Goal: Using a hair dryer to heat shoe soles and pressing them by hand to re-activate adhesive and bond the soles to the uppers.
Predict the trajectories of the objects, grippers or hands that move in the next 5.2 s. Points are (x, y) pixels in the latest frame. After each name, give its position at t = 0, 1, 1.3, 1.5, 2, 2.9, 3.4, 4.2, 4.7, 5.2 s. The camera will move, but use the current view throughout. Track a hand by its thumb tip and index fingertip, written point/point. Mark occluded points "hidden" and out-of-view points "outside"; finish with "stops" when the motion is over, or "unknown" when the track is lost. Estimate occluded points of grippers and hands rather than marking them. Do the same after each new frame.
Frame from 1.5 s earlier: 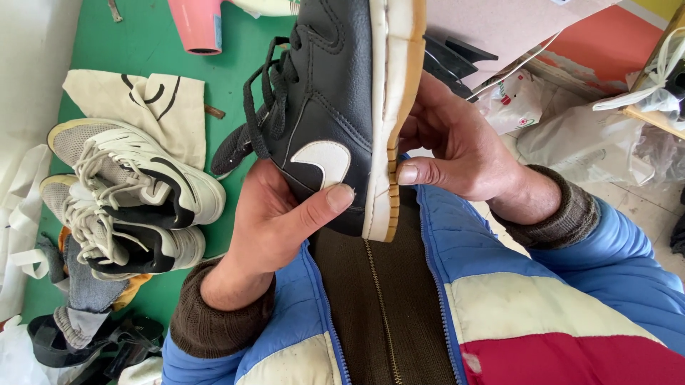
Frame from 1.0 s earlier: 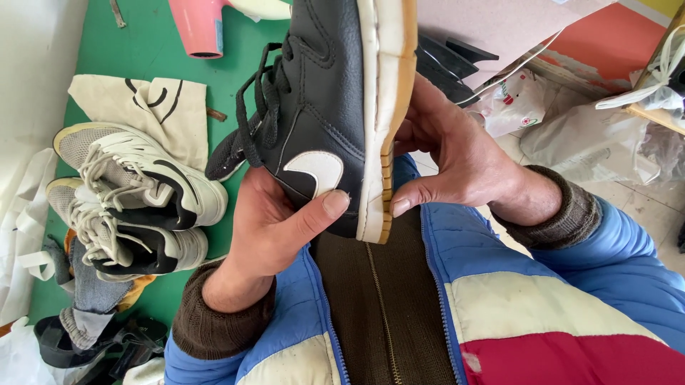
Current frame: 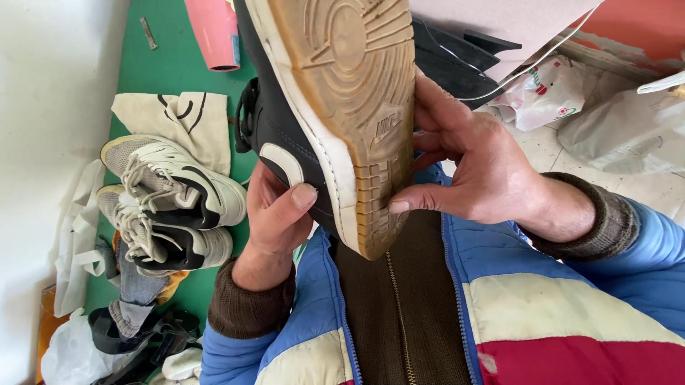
black sneaker with white swoosh: (326, 102) (328, 92) (237, 12) outside outside hidden hidden hidden hidden hidden
white and grey sneaker: (173, 182) (173, 182) (173, 182) (173, 182) (173, 182) (173, 182) (182, 180) (243, 223) (231, 228) (238, 228)
pink and white hair dryer: (213, 21) (213, 21) (213, 21) (213, 21) (213, 21) (213, 21) (213, 21) (200, 32) (114, 41) (196, 125)
left hand: (310, 191)/(308, 143) (361, 239)/(319, 203) (302, 159)/(260, 132) (194, 64)/(143, 13) (124, 21)/outside (34, 203)/(8, 190) (229, 319)/(204, 313) (270, 238)/(280, 200) (274, 236)/(252, 183) (279, 231)/(252, 175)
right hand: (401, 208)/(411, 64) (380, 160)/(337, 113) (352, 74)/(309, 59) (390, 62)/(338, 53) (461, 2)/(407, 8) (361, 95)/(337, 88) (215, 161)/(212, 147) (276, 50)/(275, 5) (212, 54)/(182, 17) (250, 79)/(212, 56)

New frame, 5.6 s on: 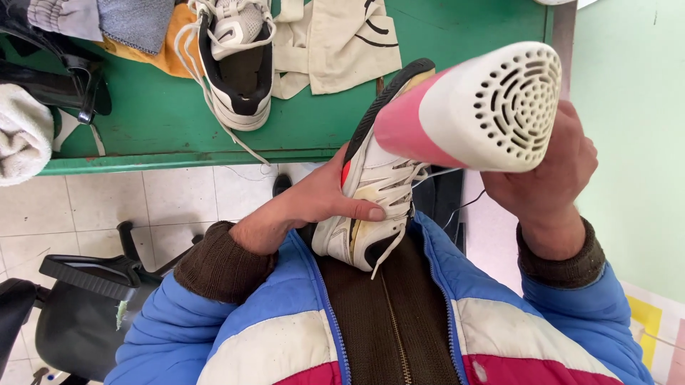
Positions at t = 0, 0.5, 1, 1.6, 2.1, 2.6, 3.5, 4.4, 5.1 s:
pink and white hair dryer: (476, 112) (494, 87) (512, 80) (515, 85) (516, 88) (525, 84) (499, 104) (497, 101) (522, 95)
left hand: (380, 216)/(377, 142) (377, 215)/(377, 144) (376, 216)/(375, 150) (379, 224)/(384, 153) (382, 225)/(385, 152) (384, 224)/(387, 153) (384, 219)/(387, 152) (386, 209)/(384, 150) (378, 228)/(380, 140)
right hand: (488, 142)/(532, 115) (506, 118)/(544, 103) (514, 121)/(558, 108) (519, 128)/(560, 118) (521, 129)/(562, 122) (530, 127)/(571, 124) (511, 130)/(551, 123) (508, 129)/(548, 118) (506, 123)/(559, 119)

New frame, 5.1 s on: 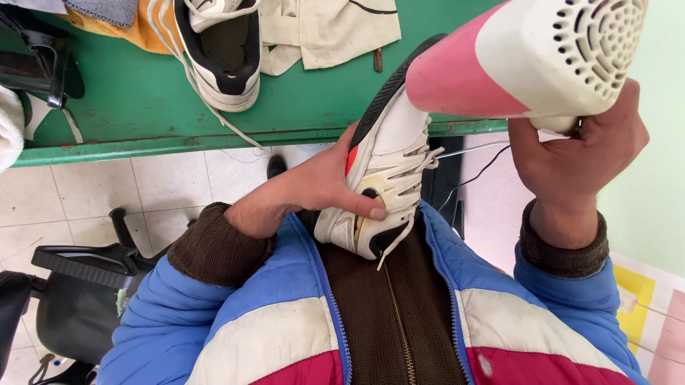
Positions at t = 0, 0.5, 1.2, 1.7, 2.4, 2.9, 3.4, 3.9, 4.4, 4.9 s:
white and grey sneaker: (383, 154) (387, 154) (387, 154) (387, 156) (368, 139) (371, 135) (382, 151) (381, 158) stops
pink and white hair dryer: (535, 64) (558, 56) (531, 70) (528, 69) (522, 50) (525, 55) (510, 76) (495, 90) (526, 64) (560, 53)
left hand: (382, 213)/(381, 118) (382, 220)/(388, 119) (387, 217)/(384, 117) (388, 219)/(386, 121) (345, 134)/(372, 147) (352, 149)/(373, 134) (382, 180)/(379, 126) (384, 183)/(381, 124) (385, 205)/(372, 120) (383, 207)/(373, 114)
right hand: (517, 96)/(577, 90) (530, 93)/(592, 88) (535, 103)/(586, 91) (530, 107)/(580, 98) (518, 91)/(567, 83) (513, 89)/(569, 82) (514, 109)/(555, 101) (505, 123)/(541, 114) (518, 103)/(569, 100) (537, 94)/(593, 97)

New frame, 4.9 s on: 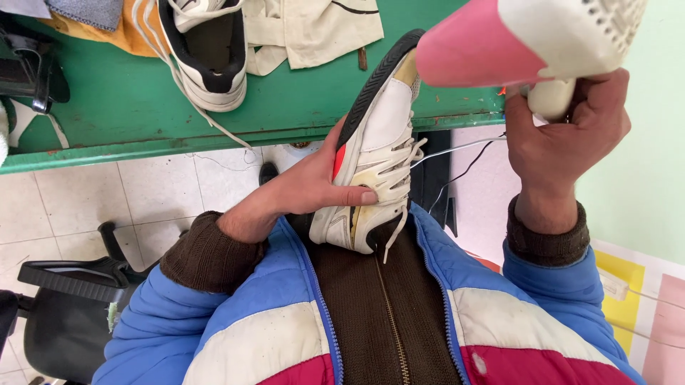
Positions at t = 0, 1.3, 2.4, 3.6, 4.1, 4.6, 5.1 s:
pink and white hair dryer: (535, 41) (455, 125) (492, 73) (514, 67) (499, 78) (443, 139) (445, 136)
right hand: (515, 82)/(569, 81) (470, 113)/(514, 97) (507, 93)/(548, 84) (511, 97)/(561, 88) (506, 100)/(552, 94) (463, 118)/(502, 103) (466, 116)/(503, 98)

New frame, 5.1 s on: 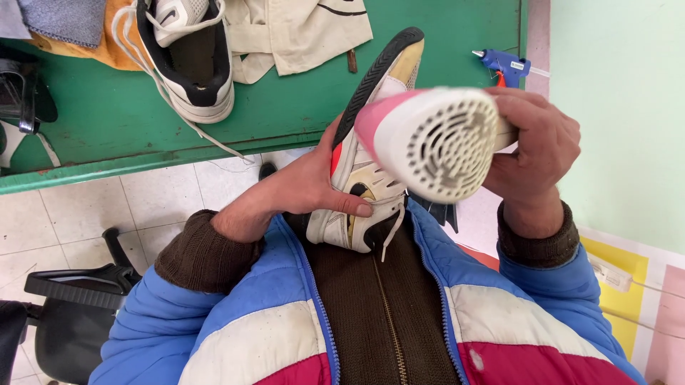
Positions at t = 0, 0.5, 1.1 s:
pink and white hair dryer: (436, 141) (477, 78) (483, 73)
left hand: (369, 211)/(348, 107) (368, 211)/(351, 108) (353, 228)/(342, 108)
right hand: (456, 120)/(493, 101) (490, 96)/(531, 89) (497, 97)/(534, 87)

